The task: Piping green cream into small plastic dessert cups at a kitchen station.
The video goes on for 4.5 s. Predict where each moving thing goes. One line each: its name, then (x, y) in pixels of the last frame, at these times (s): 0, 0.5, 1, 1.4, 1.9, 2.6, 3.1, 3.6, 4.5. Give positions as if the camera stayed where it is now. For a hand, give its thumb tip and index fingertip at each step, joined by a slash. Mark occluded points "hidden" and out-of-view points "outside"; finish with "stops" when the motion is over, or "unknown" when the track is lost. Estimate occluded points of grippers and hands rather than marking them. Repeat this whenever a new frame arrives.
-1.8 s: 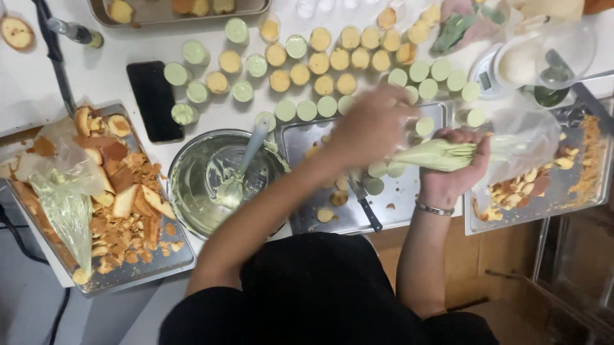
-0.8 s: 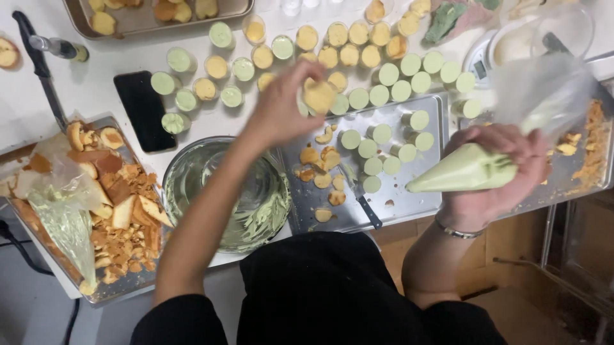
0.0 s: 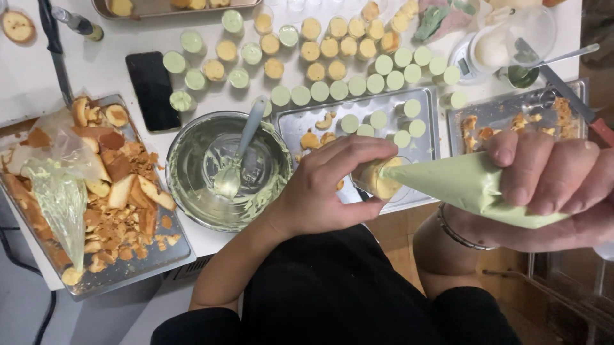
piping bag full of green cream: (475, 186) (472, 200) (471, 200) (479, 194) (469, 192) (465, 199) (488, 189) (529, 90) (524, 92)
small plastic dessert cup: (379, 177) (382, 175) (377, 176) (378, 183) (376, 187) (375, 186) (361, 192) (231, 227) (212, 210)
left hand: (381, 199)/(389, 149) (380, 194)/(386, 149) (373, 198)/(380, 150) (372, 203)/(382, 156) (373, 206)/(382, 159) (370, 204)/(376, 159) (358, 211)/(359, 163) (257, 220)/(232, 212) (227, 198)/(209, 204)
right hand: outside/(574, 206) (610, 223)/(571, 226) outside/(567, 228) (608, 236)/(577, 223) outside/(570, 222) outside/(566, 232) outside/(602, 205) (563, 44)/(552, 73) (552, 63)/(541, 76)

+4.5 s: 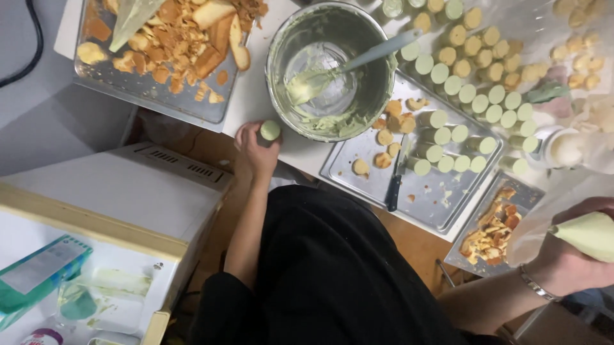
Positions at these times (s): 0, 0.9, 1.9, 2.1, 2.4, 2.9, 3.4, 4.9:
piping bag full of green cream: (589, 235) (582, 224) (555, 292) (558, 286) (556, 279) (550, 279) (534, 281) (555, 258)
small plastic dessert cup: (269, 132) (265, 130) outside outside (417, 6) stops
small plastic dessert cup: (447, 56) (447, 56) (447, 56) (447, 56) (447, 56) (447, 56) (447, 56) (537, 101)
left hand: (280, 133)/(264, 125) (276, 133)/(260, 121) (384, 12)/outside (375, 22)/outside (364, 26)/(387, 18) outside (447, 56)/(455, 58) (522, 119)/(547, 85)
right hand: outside outside (590, 308)/(584, 303) (583, 292)/(583, 289) (590, 288)/(587, 285) (598, 289)/(583, 301) (586, 298)/(567, 308) (613, 272)/(595, 291)

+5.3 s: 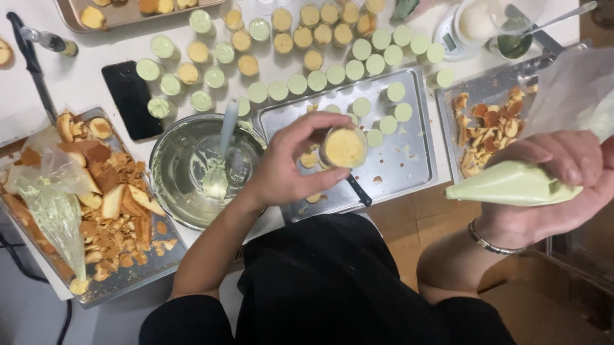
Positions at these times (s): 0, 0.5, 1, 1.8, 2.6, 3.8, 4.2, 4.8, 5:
piping bag full of green cream: (516, 184) (473, 214) (456, 225) (471, 216) (463, 225) hidden hidden (518, 129) (518, 128)
small plastic dessert cup: (342, 148) (376, 197) (379, 199) (380, 207) (375, 209) (258, 201) (256, 199) stops
left hand: (345, 174)/(347, 123) (378, 221)/(379, 173) (382, 221)/(384, 175) (375, 227)/(385, 184) (373, 228)/(378, 184) (266, 195)/(247, 196) (267, 199)/(248, 194) stops
right hand: outside/(587, 198) outside/(587, 258) outside/(566, 276) (607, 275)/(572, 267) (597, 279)/(562, 274) unknown

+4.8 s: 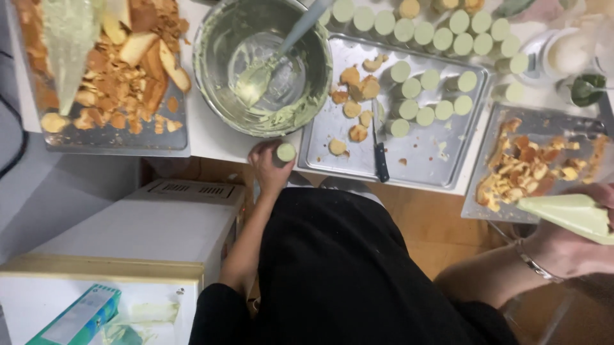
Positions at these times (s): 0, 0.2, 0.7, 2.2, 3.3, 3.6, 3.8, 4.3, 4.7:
piping bag full of green cream: (571, 214) (573, 213) (576, 226) (555, 230) (543, 259) (542, 266) stops
small plastic dessert cup: (284, 153) (286, 152) (340, 135) outside stops
left hand: (294, 159)/(279, 145) (297, 156)/(280, 142) (340, 148)/(342, 113) unknown
right hand: outside (598, 200)/(605, 214) outside outside (595, 268)/(583, 278) (593, 278)/(580, 284) stops

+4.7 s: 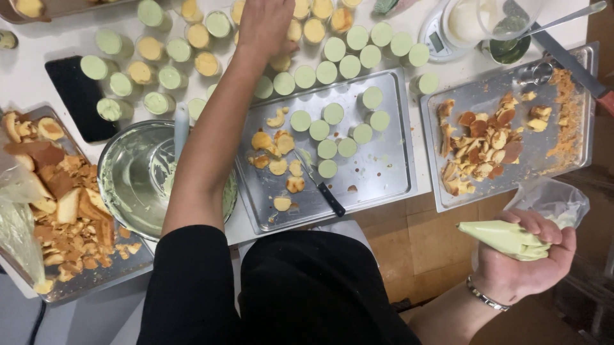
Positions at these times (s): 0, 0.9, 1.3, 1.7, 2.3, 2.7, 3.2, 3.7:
piping bag full of green cream: (508, 239) (495, 283) (504, 307) (470, 330) outside (461, 342) stops
small plastic dessert cup: (293, 31) outside outside outside outside outside outside outside
left hand: (294, 46)/(288, 8) (345, 309)/(340, 284) outside outside/(346, 339) outside/(353, 336) outside/(356, 326) outside/(365, 320) outside/(367, 309)
right hand: (567, 233)/(549, 254) outside outside outside outside outside outside outside

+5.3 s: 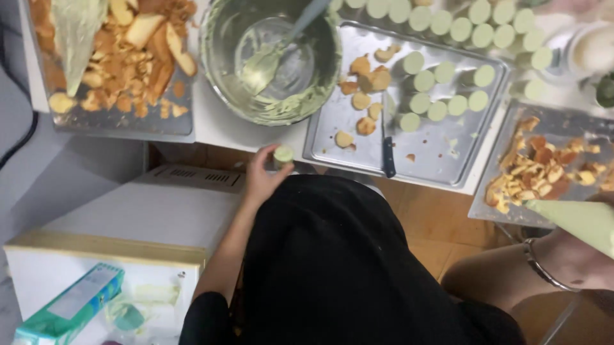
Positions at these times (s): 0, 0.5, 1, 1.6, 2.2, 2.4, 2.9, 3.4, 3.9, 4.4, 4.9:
piping bag full of green cream: hidden hidden (600, 209) (584, 197) (589, 209) (599, 207) (597, 210) (586, 198) (572, 197) (594, 200) (605, 200)
small plastic dessert cup: (282, 155) (277, 143) (274, 143) (276, 139) (272, 139) (270, 137) (276, 140) (277, 133) (276, 137) (231, 84) outside
left hand: (297, 170)/(288, 150) (290, 143)/(270, 139) (284, 143)/(267, 134) (286, 140)/(268, 132) (285, 143)/(265, 133) (282, 146)/(265, 132) (286, 138)/(266, 133) (287, 135)/(271, 123) (288, 138)/(267, 125) (255, 96)/(232, 75) outside

